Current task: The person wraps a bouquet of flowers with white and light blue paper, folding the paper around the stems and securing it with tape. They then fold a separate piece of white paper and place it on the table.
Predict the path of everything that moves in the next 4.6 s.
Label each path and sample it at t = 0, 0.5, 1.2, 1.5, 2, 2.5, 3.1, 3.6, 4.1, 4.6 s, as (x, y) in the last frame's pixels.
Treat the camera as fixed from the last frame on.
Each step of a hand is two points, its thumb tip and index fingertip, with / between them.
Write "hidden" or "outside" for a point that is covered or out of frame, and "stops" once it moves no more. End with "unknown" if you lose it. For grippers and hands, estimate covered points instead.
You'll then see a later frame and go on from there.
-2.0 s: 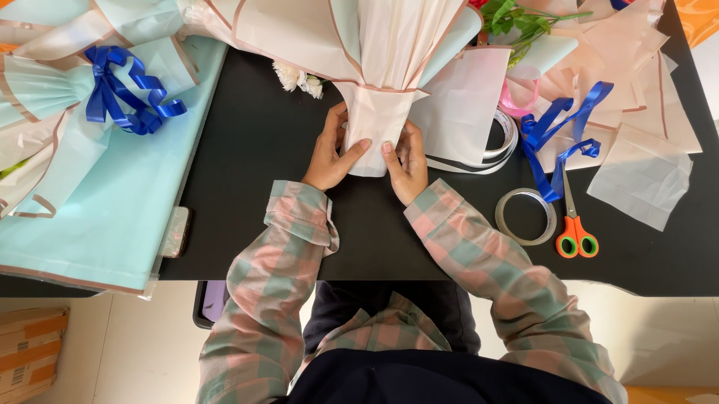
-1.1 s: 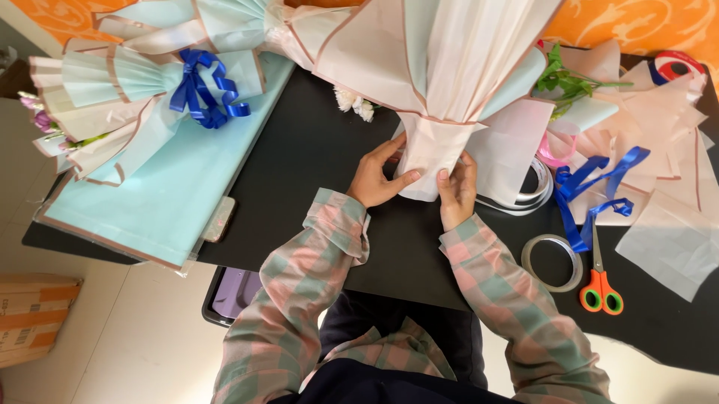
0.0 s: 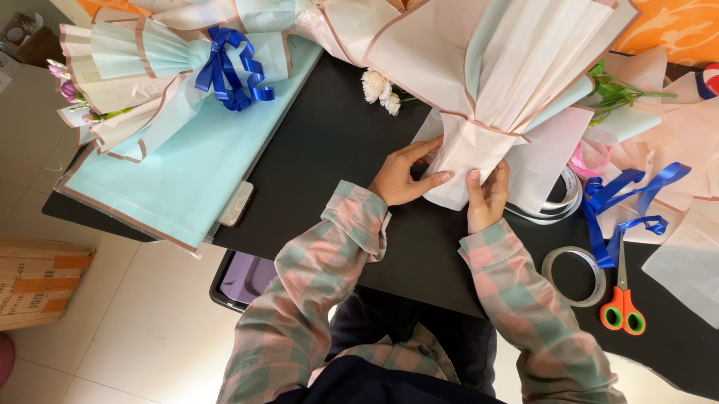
pink and light blue paper bouquet wrap: (500, 79) (531, 75) (547, 78) (547, 78) (531, 79) (466, 63) (421, 45) (401, 41) (403, 32) (379, 30)
pale pink paper sheet with rose-gold edge: (545, 157) (545, 157) (545, 157) (545, 157) (545, 157) (545, 157) (528, 137) (566, 151) (503, 217) (417, 185)
left hand: (448, 178)/(442, 135) (451, 182)/(452, 141) (453, 185)/(453, 144) (451, 185)/(452, 143) (452, 188)/(449, 133) (444, 165)/(436, 133) (426, 146)/(408, 107) (414, 145)/(386, 97) (404, 143)/(400, 99) (410, 145)/(397, 111)
right hand: (476, 169)/(492, 147) (494, 165)/(517, 145) (501, 166)/(525, 153) (501, 166)/(525, 155) (492, 168)/(515, 152) (467, 170)/(488, 145) (565, 149)/(571, 143) (608, 156)/(597, 143) (559, 144)/(558, 158) (473, 110)/(476, 124)

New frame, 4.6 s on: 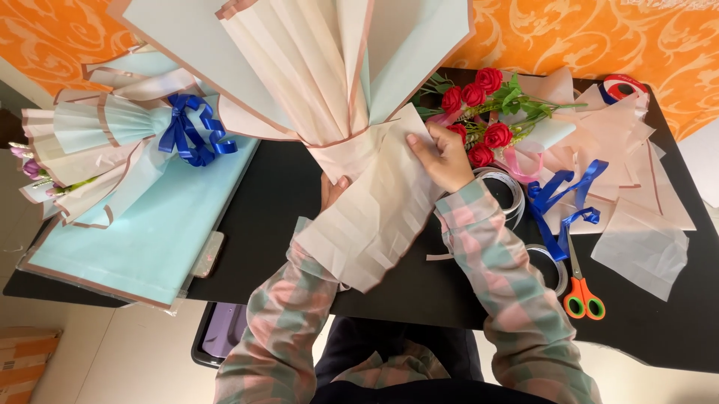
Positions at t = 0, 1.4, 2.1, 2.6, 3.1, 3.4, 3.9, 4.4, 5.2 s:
pink and light blue paper bouquet wrap: (320, 81) (360, 96) (364, 95) (380, 102) (382, 100) (392, 98) (392, 101) (384, 100) (440, 79)
pale pink paper sheet with rose-gold edge: (371, 208) (432, 242) (413, 202) (406, 190) (387, 194) (384, 196) (399, 210) (398, 204) (403, 192)
left hand: (363, 174)/(349, 146) (373, 198)/(373, 169) (378, 188)/(361, 153) (390, 196)/(361, 152) (388, 196)/(362, 159) (393, 205)/(369, 160) (390, 217)/(375, 158) (378, 188)/(362, 150) (383, 172)/(385, 171)
right hand: (413, 137)/(418, 148) (422, 142)/(404, 173) (409, 260)/(437, 169) (409, 205)/(423, 168) (404, 190)/(419, 171) (404, 183)/(423, 150) (407, 188)/(425, 143) (421, 181)/(432, 141) (460, 161)/(461, 142)

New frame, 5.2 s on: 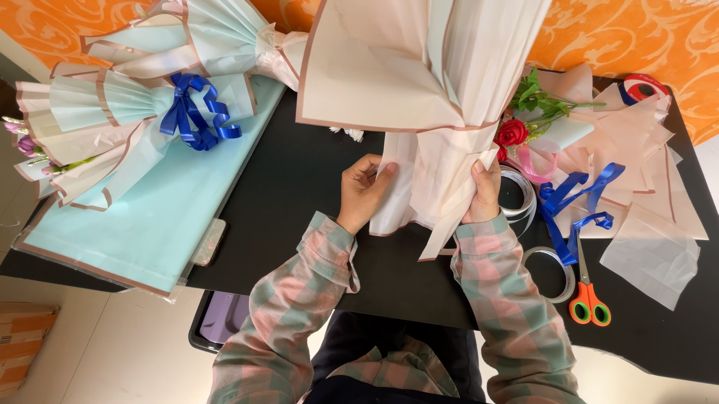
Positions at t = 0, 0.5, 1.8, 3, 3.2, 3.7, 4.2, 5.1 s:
pink and light blue paper bouquet wrap: (461, 70) (466, 69) (435, 79) (432, 80) (434, 81) (435, 83) (442, 79) (460, 89)
left hand: (394, 164)/(396, 164) (401, 169)/(406, 165) (388, 158)/(389, 155) (406, 182)/(390, 148) (409, 177)/(399, 146) (405, 176)/(395, 150) (407, 176)/(398, 153) (409, 179)/(404, 173)
right hand: (476, 157)/(477, 137) (479, 156)/(484, 135) (456, 165)/(463, 137) (428, 177)/(458, 138) (422, 181)/(458, 135) (423, 179)/(454, 132) (434, 173)/(450, 134) (428, 176)/(453, 137)

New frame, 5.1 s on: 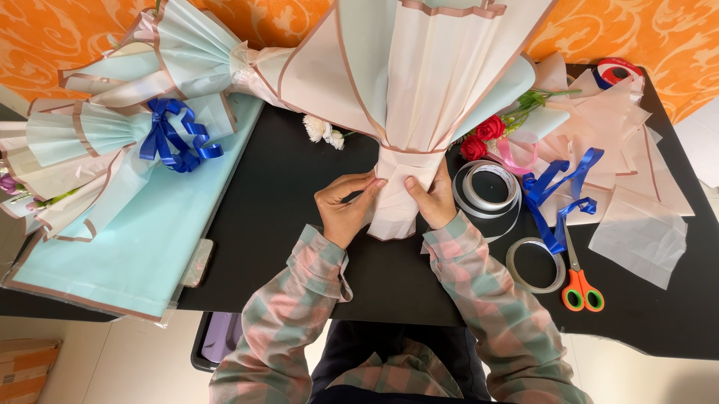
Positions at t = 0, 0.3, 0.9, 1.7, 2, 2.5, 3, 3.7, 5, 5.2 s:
pink and light blue paper bouquet wrap: (425, 90) (419, 87) (416, 89) (419, 89) (419, 90) (420, 90) (431, 90) (442, 82) (402, 94) (419, 94)
pale pink paper sheet with rose-gold edge: (397, 198) (396, 201) (399, 200) (402, 200) (400, 201) (399, 201) (406, 197) (417, 196) (402, 212) (403, 208)
left hand: (384, 182)/(377, 177) (382, 179)/(374, 170) (381, 178)/(371, 164) (385, 183)/(378, 170) (385, 181)/(377, 168) (377, 176)/(370, 167) (386, 180)/(382, 164) (385, 184)/(391, 168) (394, 197)/(390, 156) (389, 192)/(385, 152)
right hand: (404, 177)/(426, 136) (401, 177)/(423, 135) (393, 183)/(419, 136) (397, 181)/(432, 130) (396, 181)/(431, 132) (396, 183)/(427, 131) (394, 178)/(438, 131) (412, 175)/(449, 129) (390, 193)/(419, 134) (397, 191)/(437, 132)

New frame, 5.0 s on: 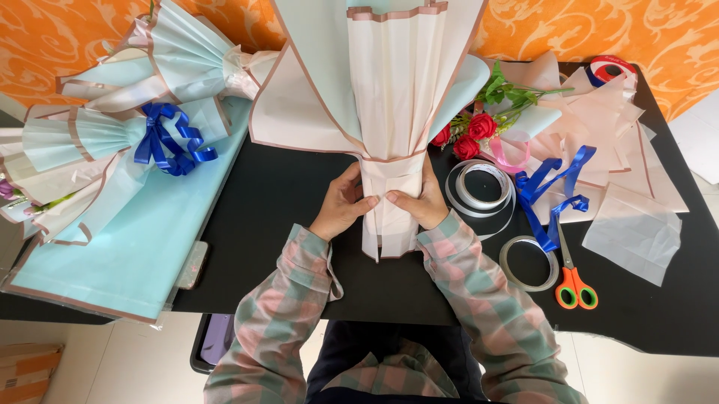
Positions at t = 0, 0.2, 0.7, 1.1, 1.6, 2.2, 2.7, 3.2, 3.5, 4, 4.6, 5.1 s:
pink and light blue paper bouquet wrap: (390, 97) (406, 97) (431, 103) (427, 98) (423, 97) (419, 93) (348, 69) (357, 73) (402, 107) (457, 161) (460, 195) (515, 217)
pale pink paper sheet with rose-gold edge: (390, 213) (390, 209) (396, 198) (390, 199) (384, 200) (385, 203) (407, 181) (434, 155) (446, 178) (409, 210) stops
small translucent white paper sheet: (634, 235) (634, 235) (634, 235) (634, 235) (634, 235) (634, 235) (634, 235) (634, 235) (634, 235) (633, 233) (654, 288) (514, 344)
left hand: (383, 198)/(379, 158) (378, 193)/(373, 154) (389, 198)/(366, 158) (379, 189)/(364, 156) (360, 176)/(359, 158) (381, 191)/(375, 160) (336, 169)/(326, 139) (345, 170)/(339, 141) (375, 195)/(378, 167) (422, 226)/(426, 193) (442, 257)/(434, 220) (470, 312)/(462, 251)
right hand: (380, 195)/(407, 136) (387, 192)/(425, 134) (385, 181)/(453, 137) (386, 183)/(451, 134) (388, 182)/(450, 127) (391, 187)/(441, 129) (413, 160)/(456, 122) (458, 138)/(483, 131) (460, 145)/(505, 125) (595, 259)/(615, 236) (680, 319)/(667, 300) (594, 331)/(591, 322)

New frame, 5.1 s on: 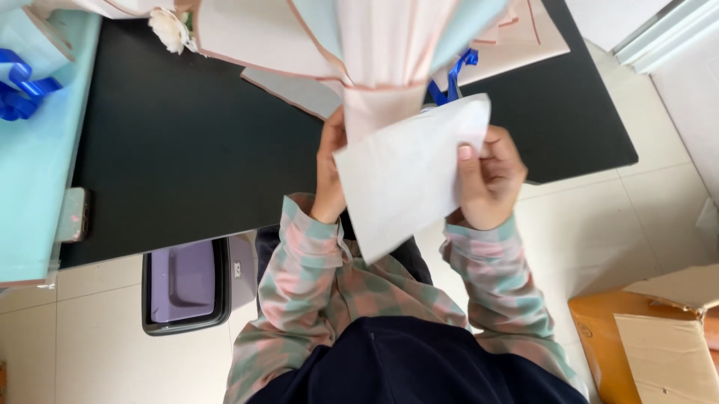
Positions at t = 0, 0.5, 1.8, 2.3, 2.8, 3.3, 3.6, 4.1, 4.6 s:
pink and light blue paper bouquet wrap: (384, 39) (387, 44) (363, 44) (339, 68) (336, 73) (342, 68) (347, 59) (364, 61) (416, 50)
small translucent white paper sheet: (410, 174) (394, 163) (360, 157) (362, 180) (366, 178) (366, 170) (367, 164) (378, 161) (392, 163)
left hand: (363, 152)/(349, 100) (368, 164)/(347, 118) (339, 204)/(340, 126) (328, 173)/(321, 138) (337, 163)/(338, 136) (331, 163)/(324, 139) (330, 155)/(315, 143) (338, 175)/(346, 145) (349, 180)/(353, 140)
right hand: (476, 141)/(473, 133) (432, 143)/(432, 146) (379, 164)/(412, 130) (372, 181)/(399, 136) (387, 171)/(392, 142) (393, 162)/(395, 142) (389, 162)/(399, 133) (388, 169)/(412, 132) (418, 161)/(435, 126)

